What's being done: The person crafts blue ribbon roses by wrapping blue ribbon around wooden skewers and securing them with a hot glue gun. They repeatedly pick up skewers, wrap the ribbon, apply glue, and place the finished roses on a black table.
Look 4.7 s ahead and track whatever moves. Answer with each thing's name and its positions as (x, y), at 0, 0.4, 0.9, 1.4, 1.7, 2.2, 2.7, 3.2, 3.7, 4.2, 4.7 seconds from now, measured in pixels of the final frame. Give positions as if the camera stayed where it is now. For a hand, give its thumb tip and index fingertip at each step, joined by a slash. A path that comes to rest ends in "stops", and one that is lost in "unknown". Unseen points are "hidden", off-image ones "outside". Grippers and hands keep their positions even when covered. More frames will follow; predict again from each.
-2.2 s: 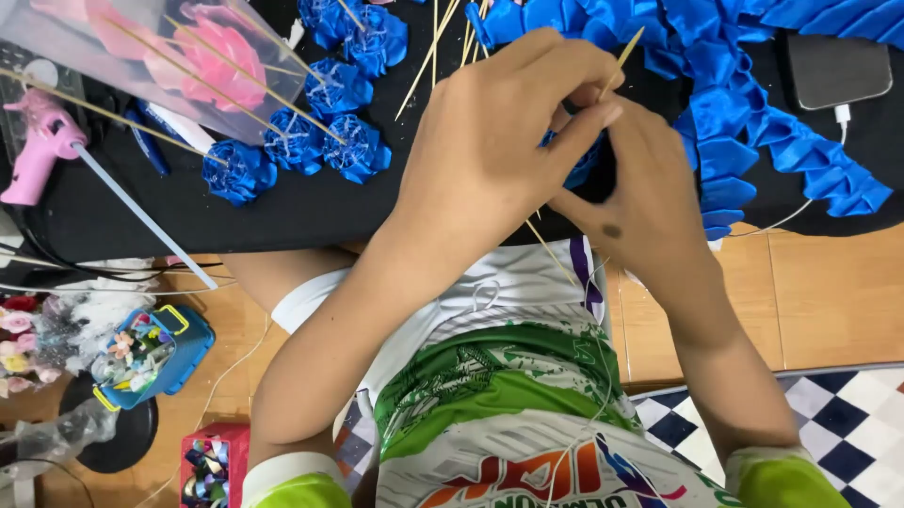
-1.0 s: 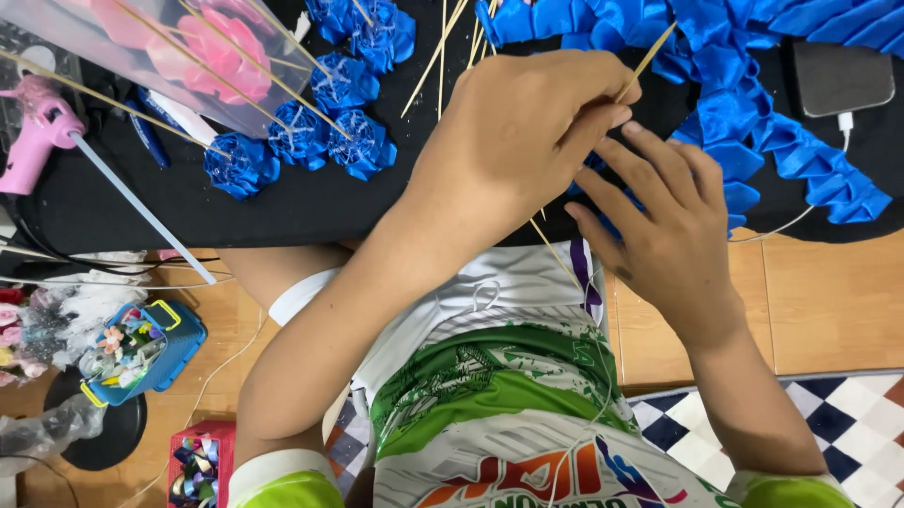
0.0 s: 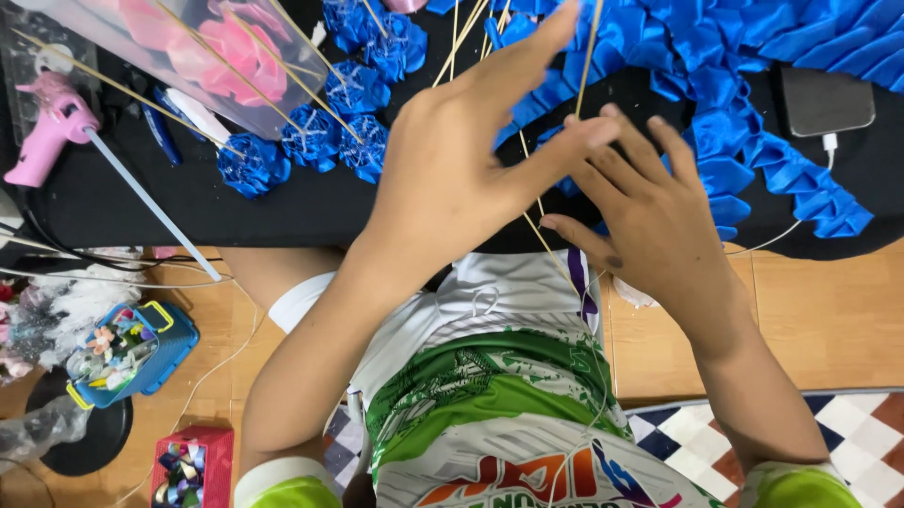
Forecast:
blue ribbon rose on a wooden skewer: (568, 167) (707, 113) (609, 189) (518, 233) (539, 236) (515, 231) (637, 114) (675, 60) (476, 221) (401, 189) (405, 186)
left hand: (597, 130)/(576, 7) (418, 161)/(429, 70) (489, 289)/(517, 113) (467, 227)/(474, 193) (477, 245)/(489, 207) (534, 291)/(467, 191) (417, 285)/(421, 234) (423, 281)/(435, 252) (128, 289)/(153, 270) (98, 304)/(128, 277) (150, 283)/(173, 257)
right hand: (540, 217)/(556, 141) outside/(714, 66) (798, 169)/(561, 136) (628, 233)/(504, 236) (616, 237)/(528, 167) (619, 234)/(577, 269) (721, 131)/(626, 59) (768, 79)/outside (531, 292)/(509, 180) (404, 244)/(396, 175) (412, 246)/(400, 184)

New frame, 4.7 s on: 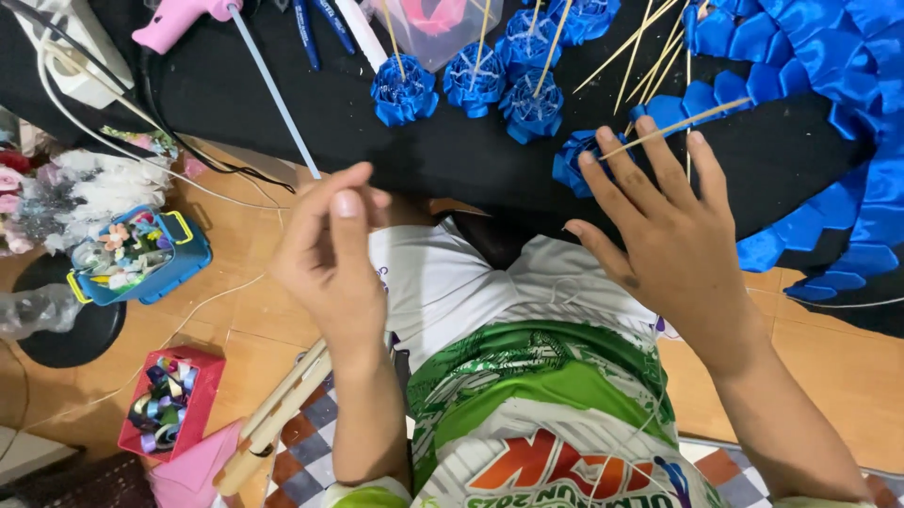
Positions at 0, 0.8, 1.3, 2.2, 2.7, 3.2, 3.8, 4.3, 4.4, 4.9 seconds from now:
blue ribbon rose on a wooden skewer: (582, 161) (660, 125) (653, 140) (590, 157) (602, 174) (754, 179) (859, 164) stops
pink hot glue gun: (184, 14) (184, 14) (184, 14) hidden hidden (270, 122) (695, 195) (709, 186) (710, 188) (698, 191)
left hand: (346, 191)/(364, 170) (662, 120)/(665, 123) (639, 122)/(668, 126) (221, 82)/(223, 41) (178, 56)/(176, 20) (317, 151)/(325, 217) (716, 221)/(673, 221) (733, 217)/(680, 221) (732, 218)/(673, 227) (723, 219)/(671, 220)
right hand: (563, 224)/(579, 158) (608, 177)/(641, 135) (606, 165)/(638, 148) (661, 137)/(674, 73) (692, 132)/(685, 114) outside/(902, 119) (889, 140)/(901, 117) outside stops

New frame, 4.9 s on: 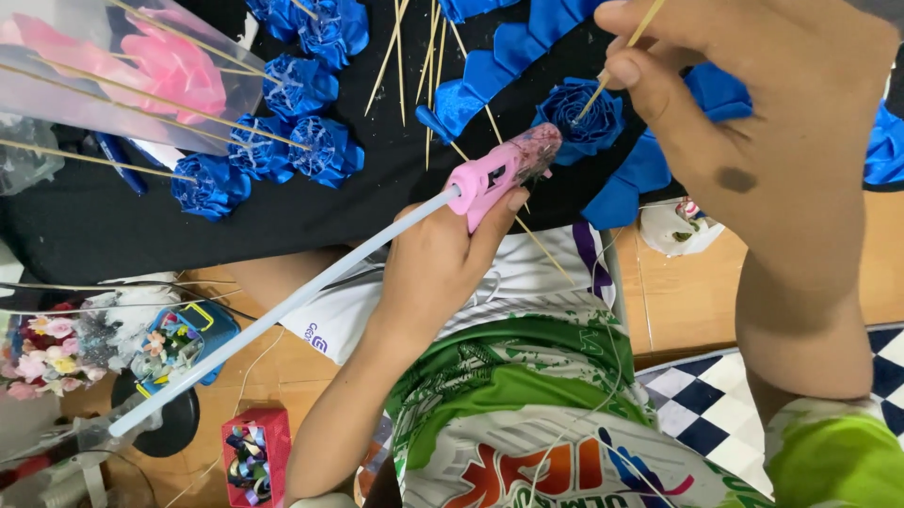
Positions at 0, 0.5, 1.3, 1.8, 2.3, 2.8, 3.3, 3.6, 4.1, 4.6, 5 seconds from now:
blue ribbon rose on a wooden skewer: (581, 120) (579, 121) (563, 141) (562, 141) (562, 138) (562, 134) (551, 141) stops
pink hot glue gun: (501, 172) (496, 181) (480, 185) (479, 183) (464, 188) (455, 191) (468, 193) (474, 186) (470, 187) (462, 188) (452, 190)
left hand: (517, 204)/(488, 213) (511, 210)/(485, 217) (500, 214)/(479, 214) (499, 208)/(476, 201) (486, 214)/(462, 218) (477, 216)/(449, 235) (493, 218)/(462, 211) (499, 214)/(476, 203) (493, 218)/(469, 220) (487, 220)/(458, 241) (478, 216)/(455, 181)
right hand: (614, 34)/(610, 26) (618, 29)/(609, 27) (599, 75)/(606, 49) (596, 78)/(602, 52) (605, 74)/(608, 46) (612, 61)/(616, 33) (592, 84)/(602, 55) (587, 85)/(605, 64) (588, 88)/(602, 57) (594, 80)/(609, 53) (598, 82)/(618, 58)

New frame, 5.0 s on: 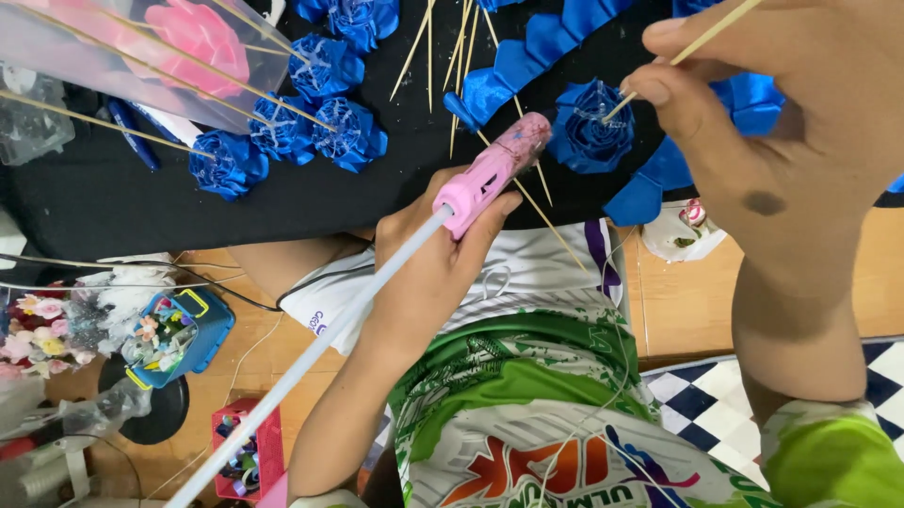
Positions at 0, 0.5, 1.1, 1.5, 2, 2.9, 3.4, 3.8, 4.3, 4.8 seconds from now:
pink hot glue gun: (493, 172) (512, 173) (499, 178) (488, 184) (483, 183) (502, 178) (492, 182) (488, 187) (487, 189) (482, 194)
left hand: (508, 203)/(484, 168) (525, 207)/(498, 183) (513, 209)/(477, 198) (503, 212)/(464, 227) (498, 210)/(466, 194) (517, 207)/(481, 194) (507, 212)/(474, 200) (503, 216)/(470, 216) (502, 216)/(468, 207) (493, 216)/(469, 214)
right hand: (646, 70)/(666, 48) (625, 72)/(646, 49) (624, 67)/(642, 52) (636, 56)/(648, 40) (649, 53)/(664, 29) (628, 66)/(654, 57) (642, 53)/(664, 48) (649, 51)/(677, 36) (656, 53)/(682, 29) (676, 40)/(707, 20)

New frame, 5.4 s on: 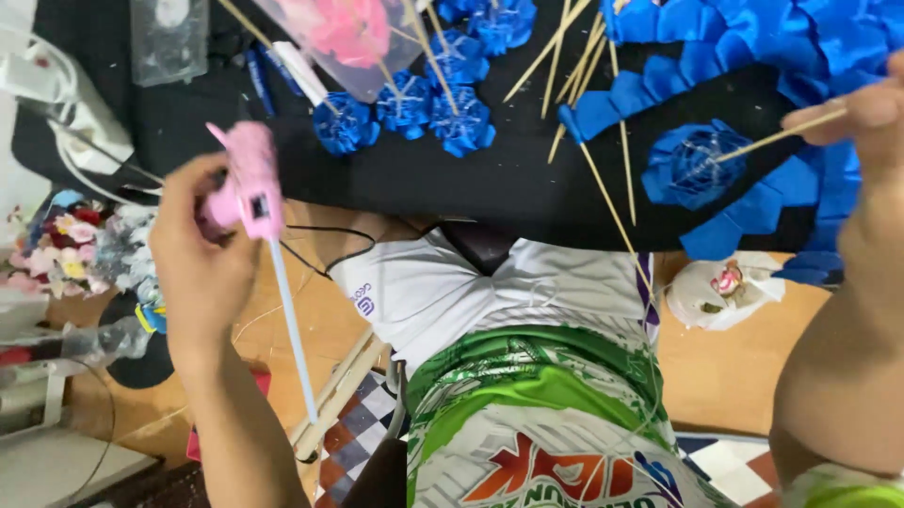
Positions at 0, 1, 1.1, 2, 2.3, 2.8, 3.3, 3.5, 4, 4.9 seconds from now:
blue ribbon rose on a wooden skewer: (695, 164) (713, 150) (713, 150) (875, 134) (711, 150) (747, 148) (737, 158) (742, 161) (729, 171) (715, 176)
pink hot glue gun: (246, 181) (166, 54) stops
right hand: (859, 101)/(831, 104) (800, 83)/(805, 111) (800, 82)/(805, 109) outside outside outside (791, 144)/(853, 83) (697, 197)/(800, 115) (697, 168)/(742, 149) outside

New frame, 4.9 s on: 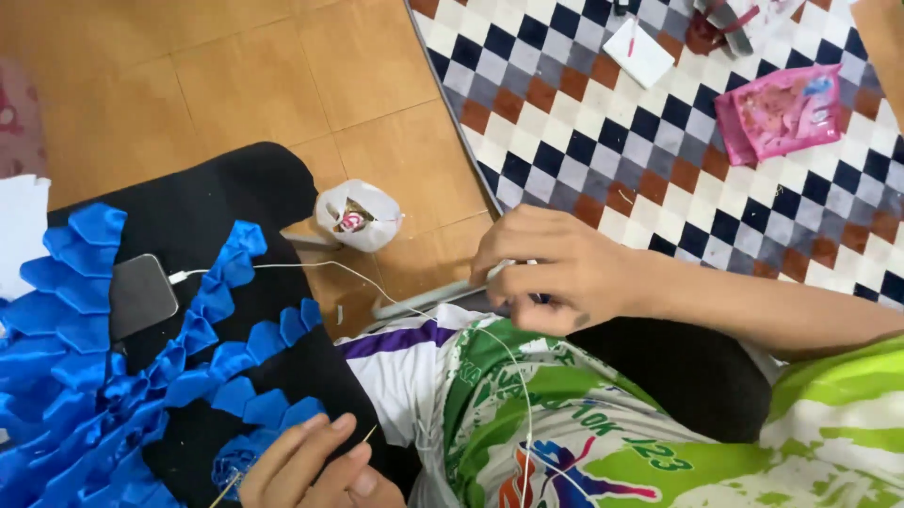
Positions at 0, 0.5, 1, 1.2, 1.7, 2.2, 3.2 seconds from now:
blue ribbon rose on a wooden skewer: (243, 463) (243, 463) (243, 463) (244, 461) (242, 463) (244, 462) outside
left hand: (359, 450)/(362, 444) outside outside outside outside outside outside
right hand: (503, 279)/(496, 301) (349, 410)/(331, 386) (262, 482)/(201, 436) (248, 474)/(219, 435) (256, 471)/(208, 437) (290, 454)/(229, 412) (84, 370)/(116, 365)

